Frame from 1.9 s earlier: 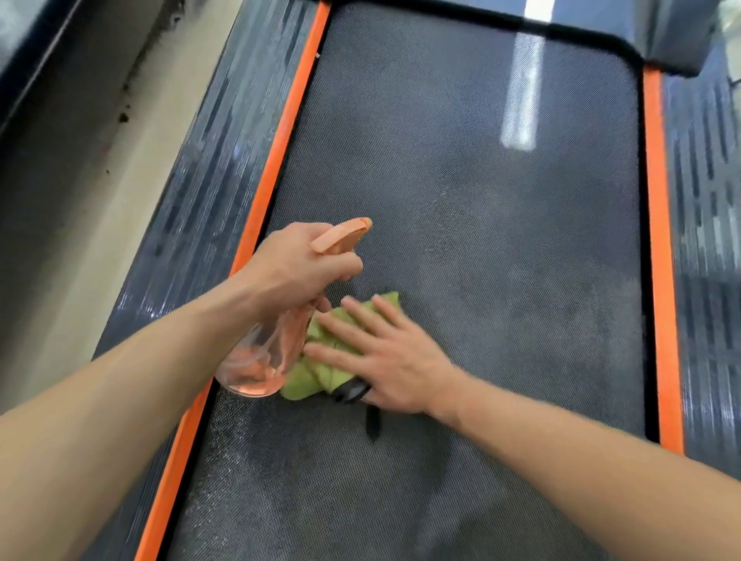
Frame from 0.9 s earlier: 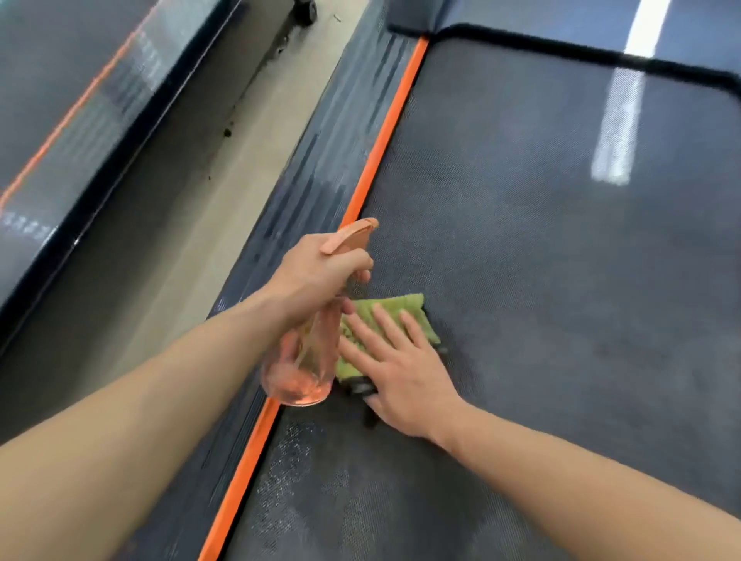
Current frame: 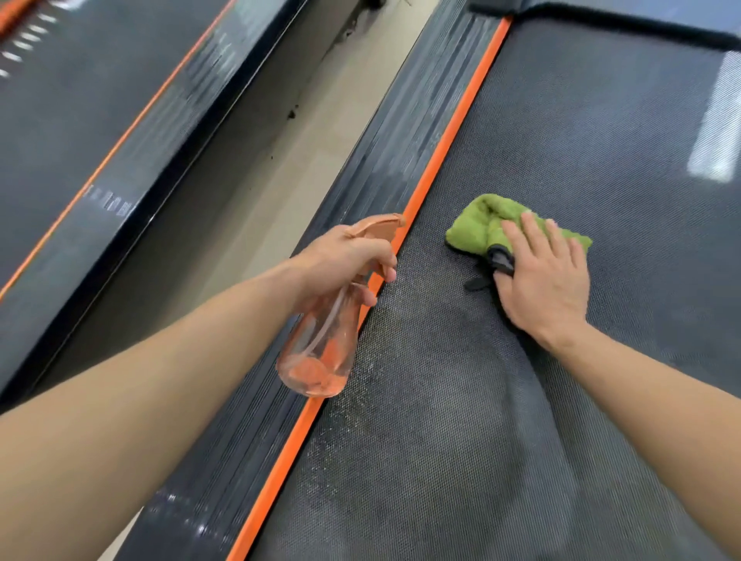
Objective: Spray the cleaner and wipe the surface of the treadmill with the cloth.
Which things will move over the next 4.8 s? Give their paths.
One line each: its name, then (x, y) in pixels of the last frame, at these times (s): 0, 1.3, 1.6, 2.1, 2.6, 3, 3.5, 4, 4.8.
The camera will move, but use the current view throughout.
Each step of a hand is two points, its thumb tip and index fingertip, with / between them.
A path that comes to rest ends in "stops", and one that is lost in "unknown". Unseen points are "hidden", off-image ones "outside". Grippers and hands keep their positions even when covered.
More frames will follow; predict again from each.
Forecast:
clear orange spray bottle: (333, 322) (293, 369) (304, 368) (348, 353) (558, 396) (609, 426) (683, 458) (681, 437) (605, 408)
green cleaning cloth: (509, 234) (423, 332) (452, 244) (437, 321) (661, 367) (689, 405) (692, 462) (662, 448) (692, 409)
left hand: (391, 259)/(406, 246) (353, 299)/(355, 290) (366, 296)/(373, 293) (412, 286)/(412, 293) (677, 366)/(650, 353) outside outside outside outside/(667, 369)
right hand: (497, 270)/(508, 232) (407, 395)/(391, 346) (445, 281)/(438, 244) (444, 354)/(428, 317) (648, 419)/(655, 365) (622, 433)/(648, 382) (617, 478)/(642, 418) (609, 491)/(652, 428) (661, 448)/(677, 382)

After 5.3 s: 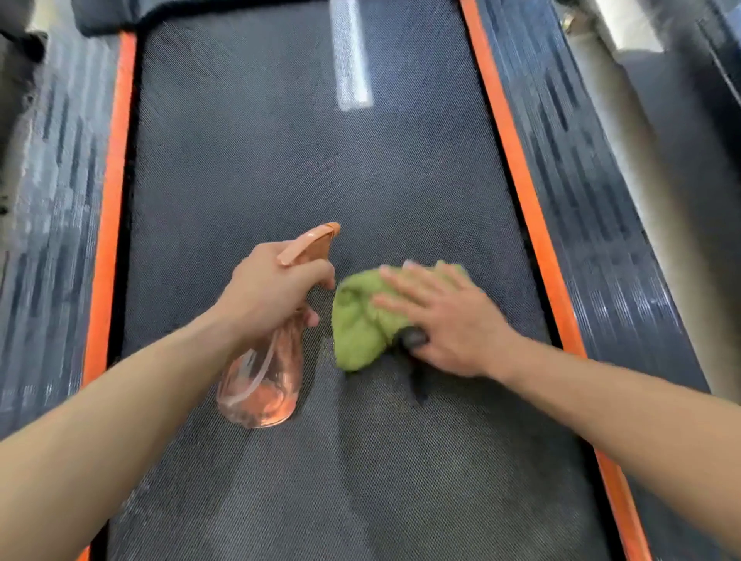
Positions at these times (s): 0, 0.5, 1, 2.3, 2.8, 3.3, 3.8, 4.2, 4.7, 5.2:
clear orange spray bottle: (273, 345) (313, 371) (338, 408) (292, 390) (285, 379) (218, 384) (228, 393) (314, 392) (361, 402) (305, 458)
green cleaning cloth: (391, 312) (396, 403) (383, 432) (378, 458) (375, 424) (395, 234) (414, 230) (449, 412) (490, 469) (452, 396)
left hand: (341, 273)/(328, 268) (392, 305)/(386, 306) (441, 362)/(409, 364) (357, 311)/(349, 325) (348, 300)/(341, 314) (272, 299)/(273, 303) (292, 316)/(291, 309) (382, 328)/(382, 326) (450, 362)/(437, 358) (390, 398)/(395, 378)
right hand: (408, 345)/(377, 300) (390, 465)/(373, 404) (383, 492)/(364, 427) (379, 523)/(360, 452) (391, 473)/(364, 410) (349, 287)/(361, 235) (396, 265)/(401, 225) (459, 459)/(426, 402) (467, 526)/(475, 447) (407, 447)/(436, 375)

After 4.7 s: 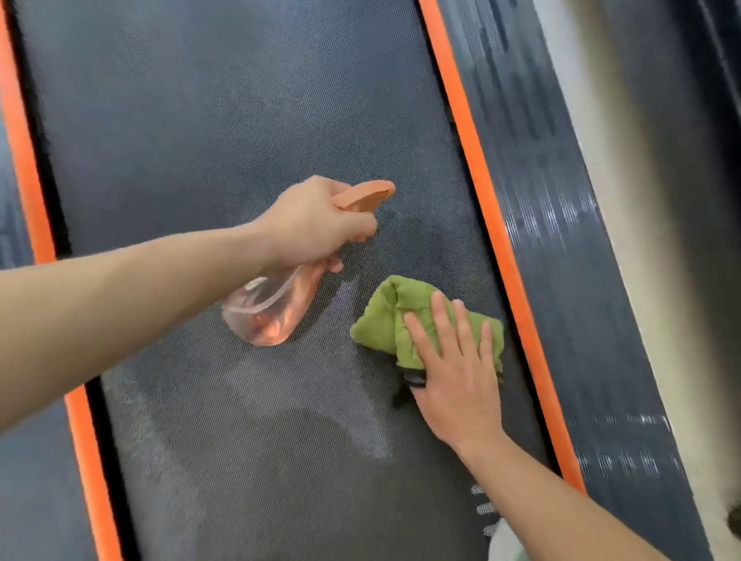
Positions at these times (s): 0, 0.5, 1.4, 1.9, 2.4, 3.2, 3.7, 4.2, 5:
clear orange spray bottle: (294, 278) (250, 328) (165, 433) (143, 439) (158, 451) (148, 461) (109, 517) outside (38, 543)
green cleaning cloth: (426, 329) (388, 272) (332, 341) (334, 343) (303, 454) (301, 450) (298, 449) (275, 414) (188, 293)
left hand: (369, 231)/(361, 232) (317, 269)/(325, 255) (216, 345)/(207, 351) (195, 353)/(197, 358) (204, 367)/(207, 369) (185, 374)/(194, 371) (166, 412)/(157, 429) (138, 464)/(129, 475) (49, 439)/(84, 413)
right hand: (411, 374)/(411, 312) (354, 321)/(371, 255) (304, 384)/(322, 324) (307, 389)/(321, 331) (302, 503)/(280, 448) (300, 500)/(283, 448) (297, 498)/(281, 444) (288, 470)/(258, 416) (176, 347)/(165, 295)

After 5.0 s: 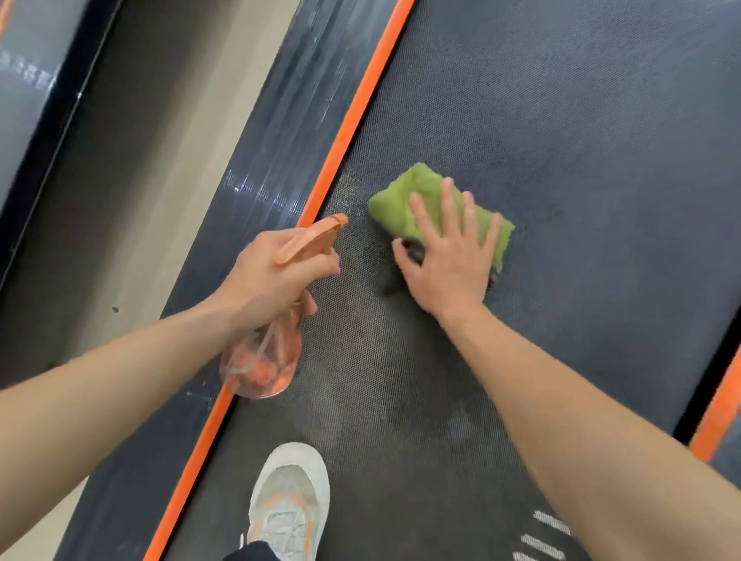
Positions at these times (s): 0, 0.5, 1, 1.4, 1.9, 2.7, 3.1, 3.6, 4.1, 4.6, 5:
clear orange spray bottle: (276, 326) (293, 315) (272, 361) (263, 404) (235, 441) (206, 399) (208, 391) (235, 378) (344, 329) (506, 360) (505, 365)
green cleaning cloth: (440, 215) (535, 195) (391, 349) (385, 348) (450, 302) (364, 255) (337, 320) (405, 232) (508, 278) (559, 421) (569, 428)
left hand: (340, 263)/(339, 253) (360, 252)/(361, 245) (318, 295)/(323, 284) (307, 332)/(296, 342) (284, 360)/(271, 376) (246, 324)/(248, 328) (249, 312)/(254, 317) (284, 306)/(287, 310) (416, 287)/(413, 290) (604, 379)/(595, 377) (613, 392)/(600, 377)
right hand: (397, 248)/(417, 201) (494, 209)/(525, 174) (378, 389)/(370, 338) (370, 385)/(369, 334) (422, 311)/(451, 273) (371, 294)/(356, 246) (330, 369)/(308, 318) (385, 267)/(386, 220) (489, 310)/(498, 269) (518, 454)/(559, 404) (533, 450)/(571, 398)

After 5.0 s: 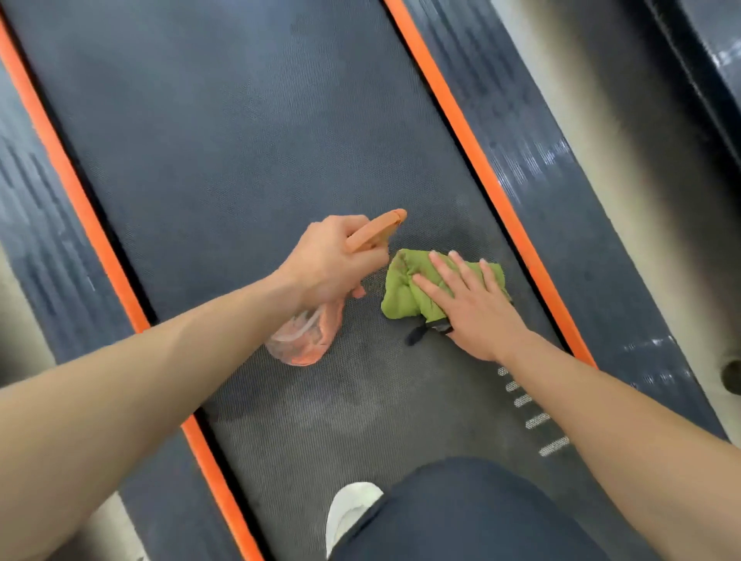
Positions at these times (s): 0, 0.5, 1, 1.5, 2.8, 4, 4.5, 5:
clear orange spray bottle: (320, 308) (369, 318) (392, 333) (406, 366) (335, 449) (329, 372) (329, 369) (296, 405)
green cleaning cloth: (440, 286) (478, 316) (489, 334) (488, 333) (479, 350) (443, 185) (430, 206) (373, 253)
left hand: (382, 255)/(376, 253) (427, 274)/(415, 276) (445, 283)/(434, 288) (453, 306)/(439, 313) (373, 384)/(369, 386) (369, 308)/(364, 313) (360, 307)/(353, 304) (320, 338)/(312, 322)
right hand: (443, 319)/(418, 270) (471, 362)/(472, 306) (477, 372)/(483, 323) (476, 382)/(483, 326) (468, 388)/(471, 340) (423, 210)/(421, 169) (410, 230)/(402, 192) (371, 286)/(345, 255)

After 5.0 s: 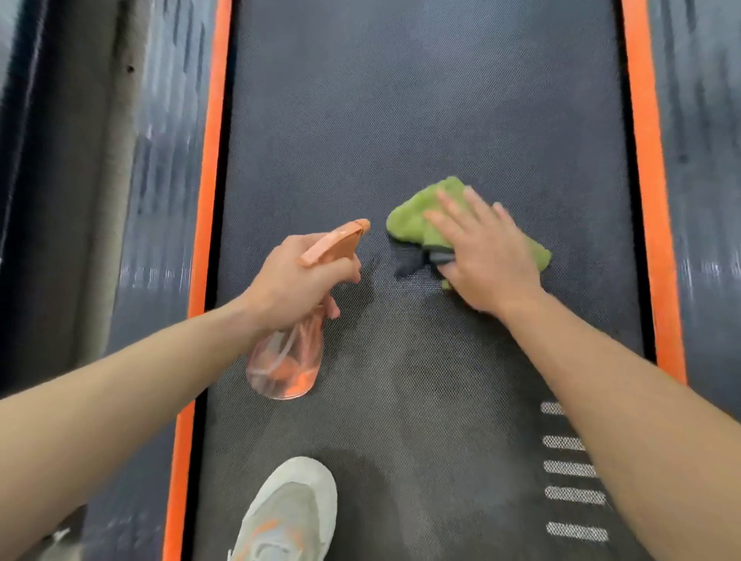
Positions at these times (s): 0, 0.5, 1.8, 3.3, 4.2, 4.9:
clear orange spray bottle: (296, 331) (215, 402) (140, 530) outside outside (230, 409)
green cleaning cloth: (461, 229) (366, 306) (354, 348) (289, 300) (282, 309) (477, 340)
left hand: (359, 271)/(360, 260) (266, 334)/(277, 316) (180, 439)/(187, 438) (160, 532)/(144, 551) (105, 496)/(141, 468) (277, 340)/(290, 320)
right hand: (440, 264)/(429, 218) (358, 350)/(338, 306) (341, 384)/(327, 328) (265, 317)/(274, 265) (275, 347)/(262, 311) (467, 374)/(471, 327)

